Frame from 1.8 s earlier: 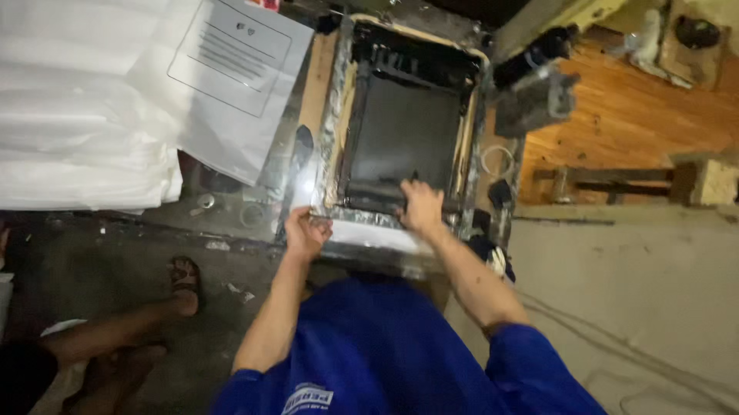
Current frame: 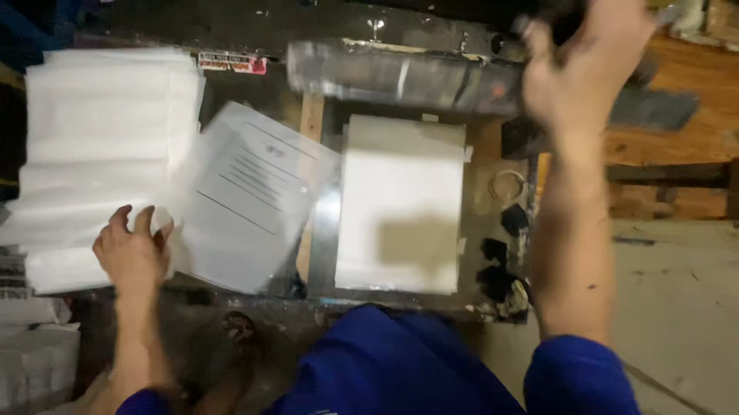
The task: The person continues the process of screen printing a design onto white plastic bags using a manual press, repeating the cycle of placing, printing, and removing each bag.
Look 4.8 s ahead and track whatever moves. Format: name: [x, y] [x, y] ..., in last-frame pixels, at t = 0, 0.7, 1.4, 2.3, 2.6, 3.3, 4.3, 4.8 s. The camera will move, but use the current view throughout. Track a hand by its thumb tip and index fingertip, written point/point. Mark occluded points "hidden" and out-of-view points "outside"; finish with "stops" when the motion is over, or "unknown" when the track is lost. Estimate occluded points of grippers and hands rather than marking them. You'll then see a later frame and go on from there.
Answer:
hinged screen printing frame: [473, 69] [406, 164] [395, 174] [474, 38] [405, 181] [397, 168] [423, 128] [452, 82]
ink-stained squeegee: [554, 17] [405, 238] [404, 234] [423, 208] [432, 195] [415, 108] [473, 78] [546, 41]
white plastic bag: [401, 205] hidden hidden [266, 205] [215, 200] [215, 200] [215, 200] hidden
white plastic bag: hidden hidden hidden [396, 203] [396, 203] hidden [395, 201] [235, 186]
left hand: [187, 228]/[168, 209] [310, 263]/[315, 263] [313, 269]/[310, 271] [169, 228]/[173, 214] [227, 269]/[227, 251] [311, 271]/[312, 270] [361, 247]/[355, 245] [155, 235]/[150, 224]
right hand: [527, 20]/outside [395, 244]/[402, 225] [417, 238]/[404, 218] outside [443, 212]/[451, 182] [418, 122]/[413, 101] unknown

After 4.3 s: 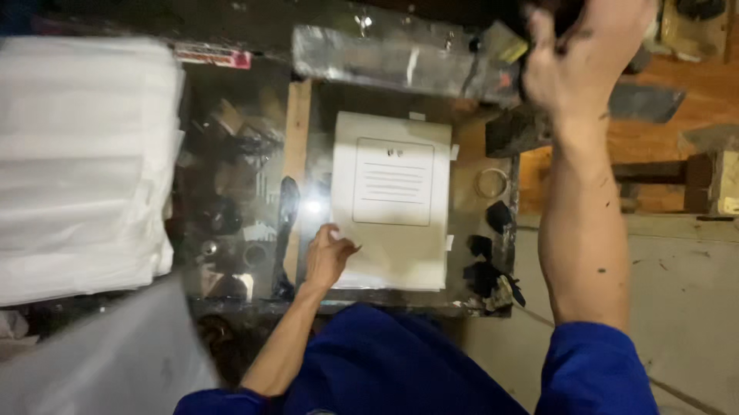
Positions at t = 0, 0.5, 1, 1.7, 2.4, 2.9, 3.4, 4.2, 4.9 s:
hinged screen printing frame: [422, 129] [461, 87] [391, 173] [389, 164] [445, 96] [465, 71] [393, 174] [389, 162] [439, 85]
ink-stained squeegee: [473, 81] [556, 50] [391, 240] [401, 155] [542, 54] [561, 27] [398, 238] [400, 138] [532, 21]
white plastic bag: [390, 202] [225, 188] [225, 188] hidden hidden hidden hidden hidden hidden
white plastic bag: hidden [395, 203] hidden hidden [385, 202] [255, 204] [231, 226] [231, 226] hidden
left hand: [355, 248]/[348, 246] [139, 241]/[133, 230] [306, 263]/[312, 266] [312, 269]/[307, 276] [348, 249]/[336, 237] [167, 264]/[156, 246] [313, 263]/[316, 267] [316, 263]/[315, 271] [350, 248]/[341, 239]

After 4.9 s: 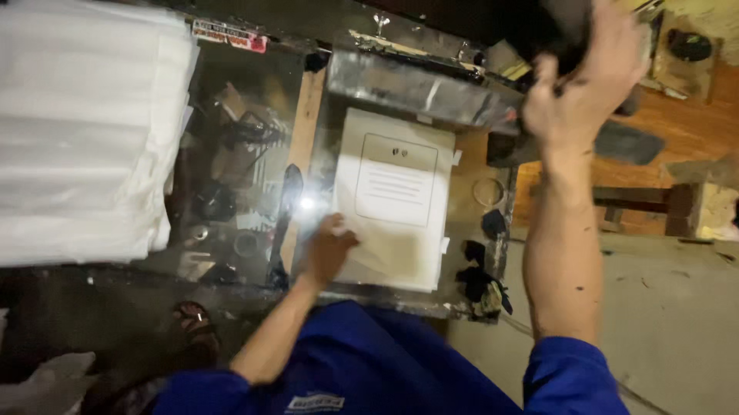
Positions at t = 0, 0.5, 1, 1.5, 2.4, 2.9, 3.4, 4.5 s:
hinged screen printing frame: [468, 90] [470, 90] [396, 170] [387, 158] [398, 159] [490, 17] [482, 65] [387, 166]
ink-stained squeegee: [560, 40] [562, 52] [397, 230] [404, 174] [431, 212] outside [579, 25] [414, 98]
white plastic bag: [390, 202] [249, 190] [249, 190] hidden hidden hidden hidden hidden
white plastic bag: hidden [394, 205] [394, 205] [394, 205] [394, 205] [391, 186] [227, 145] [227, 145]
left hand: [351, 244]/[343, 235] [184, 245]/[169, 223] [310, 253]/[314, 255] [307, 250]/[306, 261] [336, 252]/[302, 224] [361, 241]/[365, 241] [179, 205]/[169, 195] [309, 257]/[316, 260]
right hand: [539, 62]/[578, 1] [526, 64]/[574, 5] [394, 244]/[402, 216] [406, 181]/[403, 157] [438, 233]/[448, 202] outside [547, 15]/outside [415, 113]/[416, 85]

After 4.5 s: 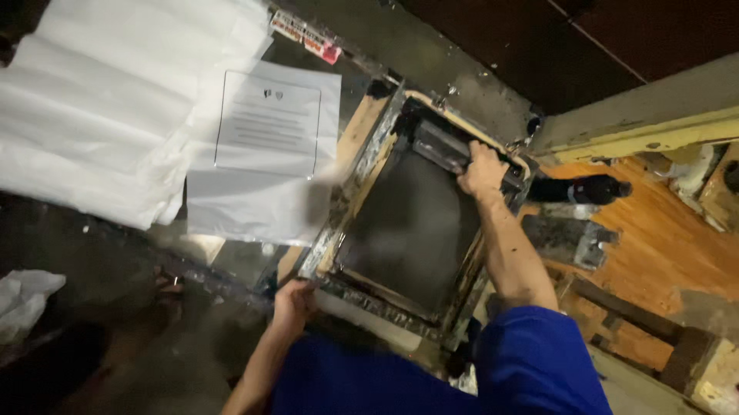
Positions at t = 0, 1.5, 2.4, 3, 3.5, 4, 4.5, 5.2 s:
hinged screen printing frame: [413, 219] [555, 221] [412, 214] [422, 221] [551, 222] [604, 169] [459, 280] [519, 267]
ink-stained squeegee: [464, 161] [678, 253] [455, 180] [407, 300] [677, 232] [724, 180] [501, 296] [589, 254]
white plastic bag: hidden [431, 308] hidden hidden [406, 256] [302, 216] [262, 220] [262, 220]
white plastic bag: hidden hidden hidden hidden hidden [430, 292] [378, 312] [404, 279]
left hand: [306, 284]/[311, 290] [153, 251]/[181, 237] [303, 281]/[302, 288] [315, 293]/[316, 288] [350, 284]/[342, 285] [198, 237]/[199, 227] [321, 301]/[309, 279] [343, 282]/[333, 281]
right hand: [459, 176]/[471, 150] [626, 216]/[692, 210] [446, 203]/[456, 177] [398, 308]/[407, 286] [628, 234]/[715, 205] [682, 133]/outside [489, 309]/[524, 298] [567, 269]/[624, 255]

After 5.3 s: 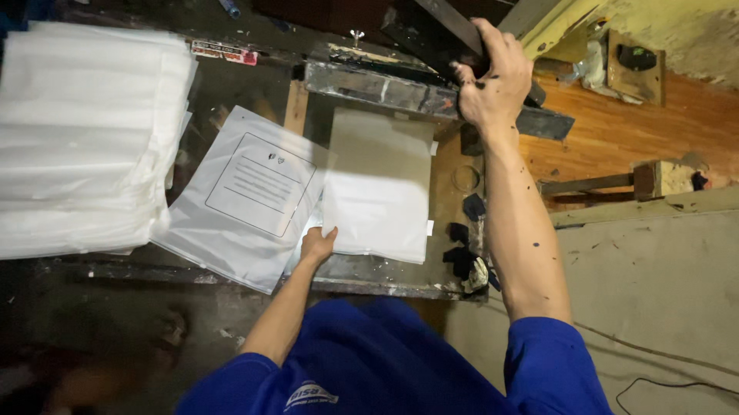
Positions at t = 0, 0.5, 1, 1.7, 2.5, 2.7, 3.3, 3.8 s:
hinged screen printing frame: [427, 83] [424, 99] [379, 160] [375, 150] [439, 40] outside [387, 138] [376, 152]
ink-stained squeegee: [462, 40] [455, 59] [405, 189] [394, 107] outside outside [407, 186] [393, 104]
white plastic bag: [378, 187] [376, 190] hidden hidden [379, 169] [373, 168] [159, 247] [159, 247]
left hand: [336, 229]/[327, 230] [337, 231]/[325, 233] [295, 223]/[311, 225] [300, 231]/[305, 234] [351, 218]/[340, 197] [316, 210]/[315, 204] [338, 231]/[315, 222] [327, 238]/[311, 234]
right hand: [460, 69]/[475, 23] [453, 81]/[470, 39] [397, 194]/[399, 167] [398, 113]/[392, 97] [492, 19]/outside outside [410, 197]/[411, 174] [390, 120]/[390, 94]

